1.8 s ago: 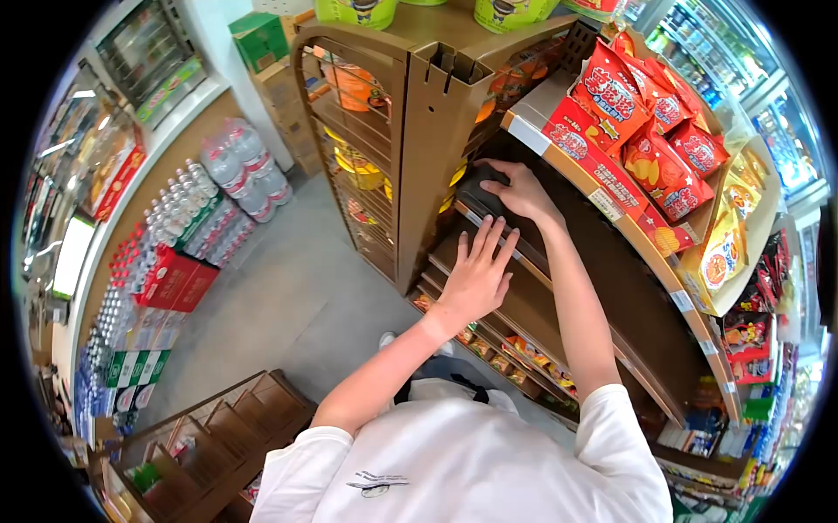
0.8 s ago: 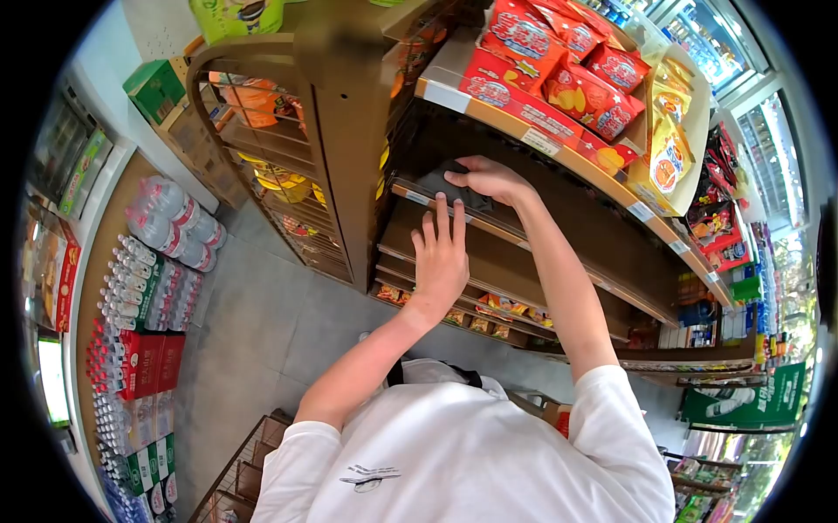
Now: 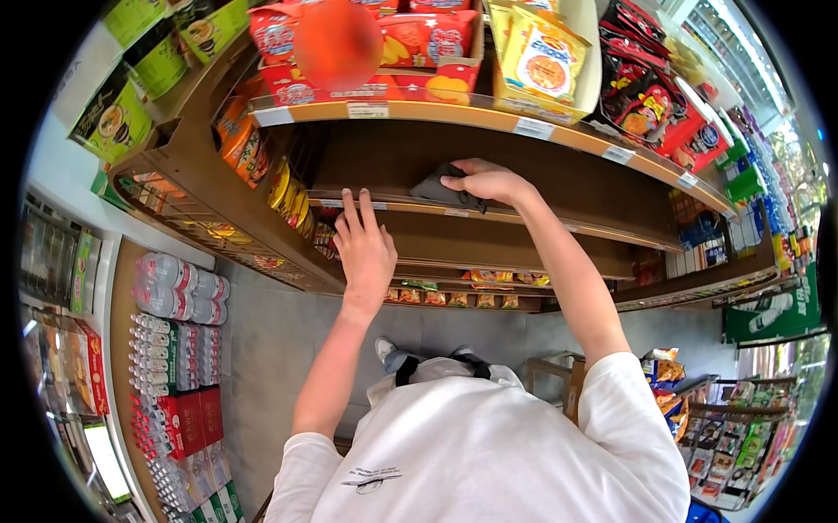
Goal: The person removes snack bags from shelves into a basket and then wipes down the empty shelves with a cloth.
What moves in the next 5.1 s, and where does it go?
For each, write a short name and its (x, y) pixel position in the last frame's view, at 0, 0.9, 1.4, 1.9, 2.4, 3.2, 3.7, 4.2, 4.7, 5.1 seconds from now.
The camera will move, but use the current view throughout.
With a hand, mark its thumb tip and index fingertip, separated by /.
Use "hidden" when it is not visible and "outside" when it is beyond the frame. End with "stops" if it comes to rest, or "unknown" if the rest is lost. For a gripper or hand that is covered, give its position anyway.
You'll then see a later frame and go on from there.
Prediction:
dark gray cleaning cloth: (445, 187) (484, 194) (557, 206) (574, 209) (571, 207) (630, 220) (641, 224) (653, 215) (666, 205) (612, 198)
left hand: (380, 231)/(365, 194) (499, 252)/(499, 208) (497, 248)/(489, 207) (505, 248)/(491, 206) (592, 261)/(590, 225) (616, 259)/(614, 226) (626, 268)/(633, 234) (624, 269)/(632, 234) (629, 268)/(634, 233) (588, 277)/(585, 250)
right hand: (444, 180)/(445, 178) (485, 190)/(485, 183) (559, 200)/(555, 191) (578, 204)/(576, 196) (581, 215)/(571, 192) (636, 230)/(625, 216) (648, 231)/(640, 211) (679, 241)/(675, 231) (676, 209)/(676, 195) (622, 201)/(621, 187)

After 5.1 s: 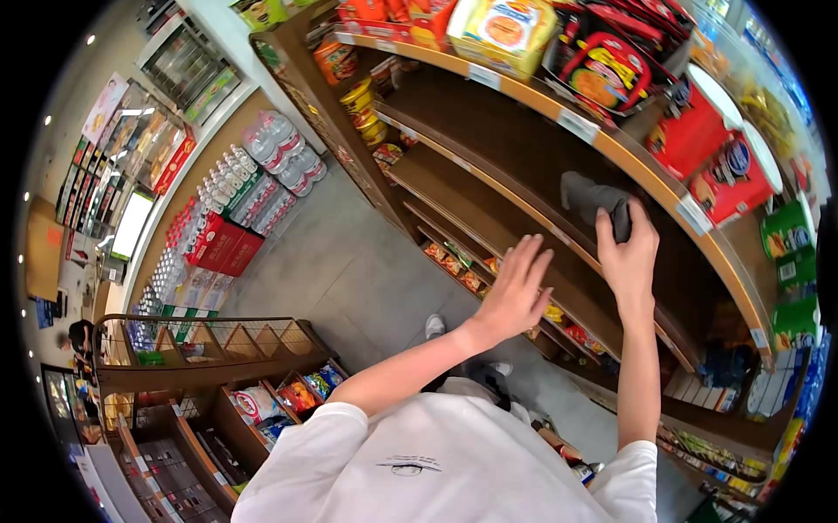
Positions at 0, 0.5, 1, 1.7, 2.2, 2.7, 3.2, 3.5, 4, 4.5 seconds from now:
dark gray cleaning cloth: (596, 203) (434, 111) (388, 88) (381, 100) (383, 102) (385, 105) (398, 110) (400, 110) (420, 120) (428, 126)
left hand: (547, 291)/(550, 252) (403, 249)/(399, 231) (374, 240)/(366, 224) (391, 150)/(378, 119) (408, 150)/(397, 114) (412, 152)/(399, 118) (381, 136)/(379, 116) (382, 125)/(374, 94) (390, 133)/(376, 99) (424, 145)/(406, 105)
right hand: (606, 211)/(615, 199) (456, 119)/(440, 96) (400, 89)/(385, 82) (379, 105)/(387, 91) (381, 107)/(386, 97) (387, 114)/(393, 101) (400, 118)/(410, 108) (398, 119)/(406, 109) (420, 128)/(432, 118) (427, 134)/(440, 125)

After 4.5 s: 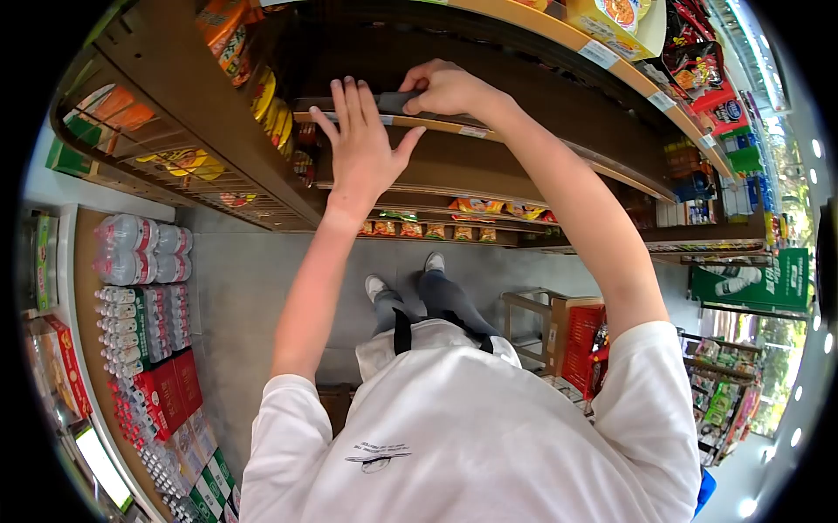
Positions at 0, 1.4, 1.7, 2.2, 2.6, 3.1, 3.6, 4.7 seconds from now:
dark gray cleaning cloth: (395, 102) (521, 126) (522, 128) (574, 143) (583, 147) (606, 158) (621, 164) (643, 176)
left hand: (418, 128)/(363, 84) (530, 154)/(517, 110) (535, 156)/(519, 111) (534, 146)/(514, 111) (598, 170)/(586, 129) (594, 169)/(583, 129) (606, 169)/(597, 133) (639, 189)/(633, 159)
right hand: (406, 112)/(406, 94) (529, 135)/(521, 120) (532, 137)/(526, 121) (584, 157)/(576, 141) (587, 157)/(583, 141) (614, 168)/(611, 152) (626, 176)/(622, 162) (649, 187)/(645, 171)

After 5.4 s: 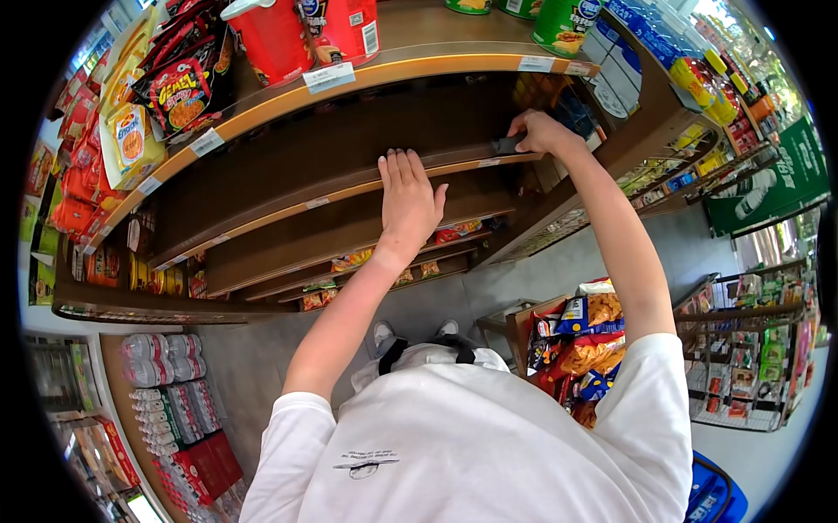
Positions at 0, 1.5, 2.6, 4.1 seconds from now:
dark gray cleaning cloth: (507, 145) (182, 327) (159, 287) (193, 270)
left hand: (442, 184)/(411, 153) (193, 327)/(170, 319) (162, 280)/(159, 280) (195, 264)/(192, 261)
right hand: (520, 152)/(511, 137) (181, 321)/(176, 316) (199, 254)/(192, 233) (219, 235)/(212, 196)

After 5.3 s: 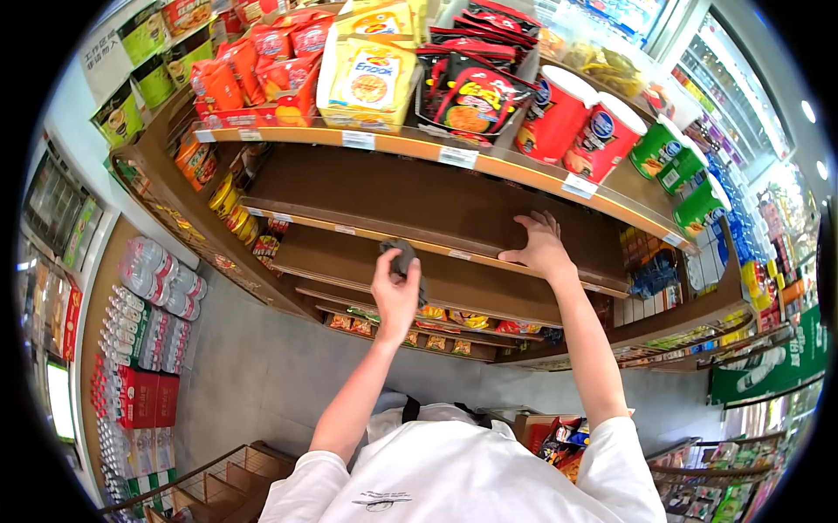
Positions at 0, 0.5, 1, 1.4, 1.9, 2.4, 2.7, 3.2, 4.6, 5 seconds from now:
dark gray cleaning cloth: (402, 261) (459, 274) (505, 286) (518, 290) (572, 303) (603, 310) (616, 311) (536, 329) (275, 375) (301, 379)
left hand: (415, 261)/(403, 251) (471, 274)/(458, 262) (514, 287)/(505, 275) (530, 287)/(519, 274) (585, 306)/(573, 290) (614, 314)/(606, 298) (620, 318)/(618, 303) (537, 343)/(539, 322) (263, 372)/(261, 362) (294, 377)/(282, 366)
right hand: (505, 260)/(519, 216) (517, 268)/(533, 226) (518, 265)/(537, 239) (602, 310)/(622, 294) (592, 319)/(617, 292) (594, 330)/(615, 302) (589, 336)/(605, 313) (553, 325)/(539, 326) (276, 364)/(288, 356) (304, 374)/(308, 367)

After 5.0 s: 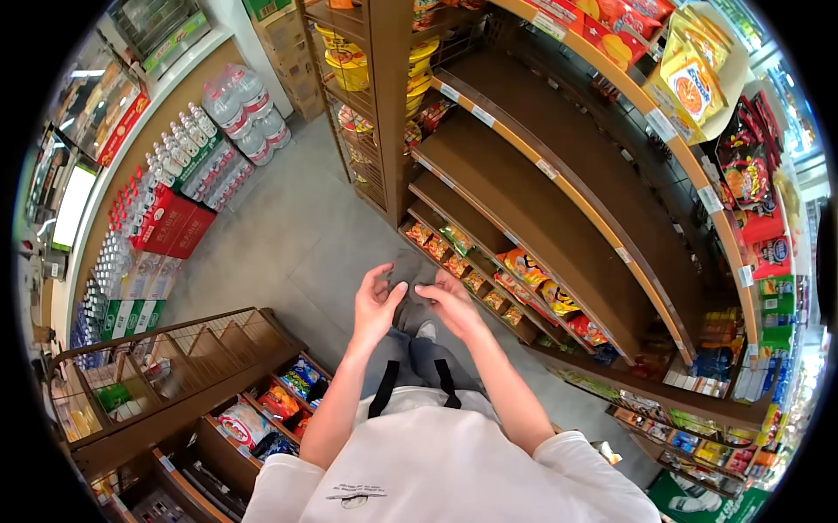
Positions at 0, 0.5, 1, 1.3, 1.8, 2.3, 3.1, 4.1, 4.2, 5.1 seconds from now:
dark gray cleaning cloth: (411, 290) (493, 194) (482, 174) (457, 165) (461, 139) (452, 141) (471, 154) (499, 186) (481, 169) (565, 209)
left hand: (405, 285)/(393, 265) (437, 204)/(428, 187) (441, 196)/(445, 169) (442, 198)/(444, 169) (436, 200)/(442, 169) (431, 202)/(442, 171) (433, 204)/(443, 172) (435, 201)/(442, 170) (436, 202)/(444, 171) (445, 200)/(448, 171)
right hand: (421, 287)/(425, 281) (501, 197)/(507, 180) (482, 186)/(487, 178) (460, 183)/(458, 171) (462, 146)/(466, 140) (454, 148)/(451, 139) (470, 161)/(471, 153) (497, 199)/(499, 189) (476, 180)/(476, 169) (560, 216)/(562, 212)

